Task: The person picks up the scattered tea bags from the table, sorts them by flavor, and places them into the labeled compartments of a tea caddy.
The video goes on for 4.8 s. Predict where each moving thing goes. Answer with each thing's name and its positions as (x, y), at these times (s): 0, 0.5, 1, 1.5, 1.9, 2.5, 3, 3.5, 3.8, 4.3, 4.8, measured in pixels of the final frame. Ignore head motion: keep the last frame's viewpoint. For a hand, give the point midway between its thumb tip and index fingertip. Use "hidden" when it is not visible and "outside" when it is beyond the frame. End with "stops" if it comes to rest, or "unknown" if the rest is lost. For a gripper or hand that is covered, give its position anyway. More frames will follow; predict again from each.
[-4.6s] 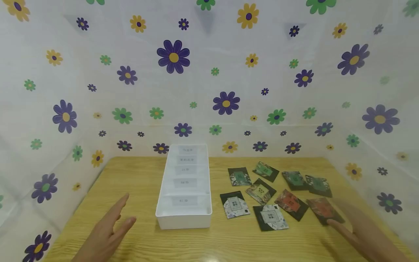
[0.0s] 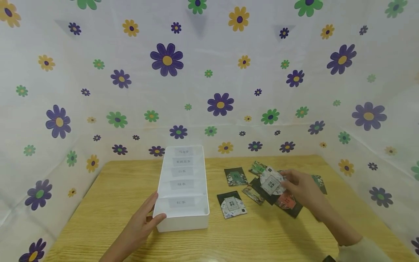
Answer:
white and black tea bag: (269, 184) (254, 172) (229, 161) (210, 158) (199, 156) (187, 167) (183, 174) stops
right hand: (279, 177) (262, 164) (239, 154) (220, 148) (208, 146) (194, 157) (190, 166) (192, 166) (201, 160) (222, 160) (232, 175)

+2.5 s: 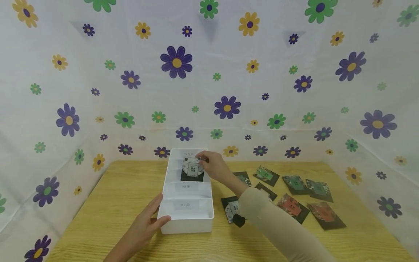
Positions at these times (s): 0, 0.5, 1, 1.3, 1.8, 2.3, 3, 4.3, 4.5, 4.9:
white and black tea bag: (192, 169) (189, 176) stops
white and black tea bag: (231, 209) (231, 209) (231, 209) (231, 209) (231, 209) (231, 209) (231, 209) (240, 215) (241, 216) (243, 219)
right hand: (200, 159) (195, 168) (197, 168) (206, 163) (227, 163) (238, 178) (235, 196) (235, 206) (239, 205) (241, 207)

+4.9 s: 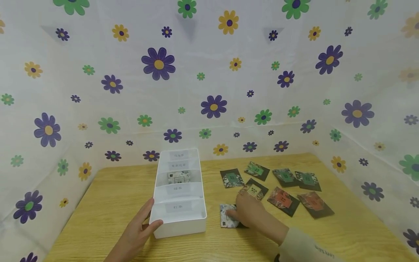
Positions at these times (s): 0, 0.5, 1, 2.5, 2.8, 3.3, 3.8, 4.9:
white and black tea bag: (232, 216) (234, 216) (238, 220) (209, 167) (197, 163) (186, 164) (181, 174) (178, 179)
right hand: (233, 204) (223, 209) (227, 211) (216, 157) (205, 152) (195, 154) (189, 164) (187, 172)

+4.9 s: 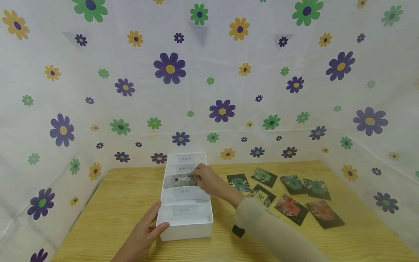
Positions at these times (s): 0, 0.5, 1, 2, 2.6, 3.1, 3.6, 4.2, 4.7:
yellow and black tea bag: (262, 196) (262, 196) (262, 196) (262, 196) (260, 198) (258, 201) (257, 206) stops
right hand: (194, 175) (207, 167) (238, 162) (260, 182) (257, 195) (254, 199) (253, 202) (256, 196) (250, 198)

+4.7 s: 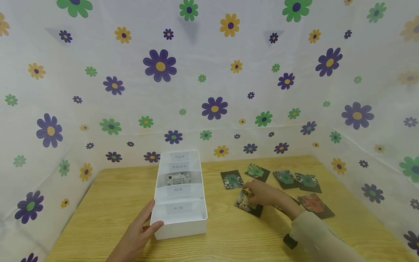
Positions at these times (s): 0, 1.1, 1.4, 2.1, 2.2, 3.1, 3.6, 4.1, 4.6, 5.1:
yellow and black tea bag: (249, 202) (252, 203) (251, 196) (232, 170) (227, 165) (195, 148) (186, 148) (182, 155) (181, 157) (178, 157)
right hand: (244, 194) (250, 188) (251, 181) (236, 158) (232, 154) (204, 141) (195, 143) (191, 149) (190, 153) (189, 156)

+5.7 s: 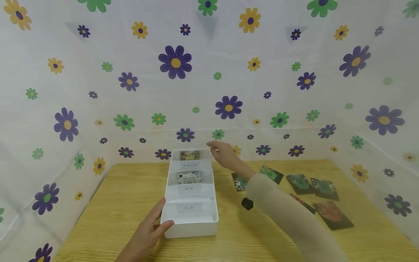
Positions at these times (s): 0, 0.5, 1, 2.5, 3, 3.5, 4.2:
green and black tea bag: (240, 182) (240, 182) (240, 182) (248, 182) (245, 185) (247, 189) (245, 188)
right hand: (210, 146) (232, 144) (248, 151) (245, 178) (244, 183) (247, 183) (246, 189)

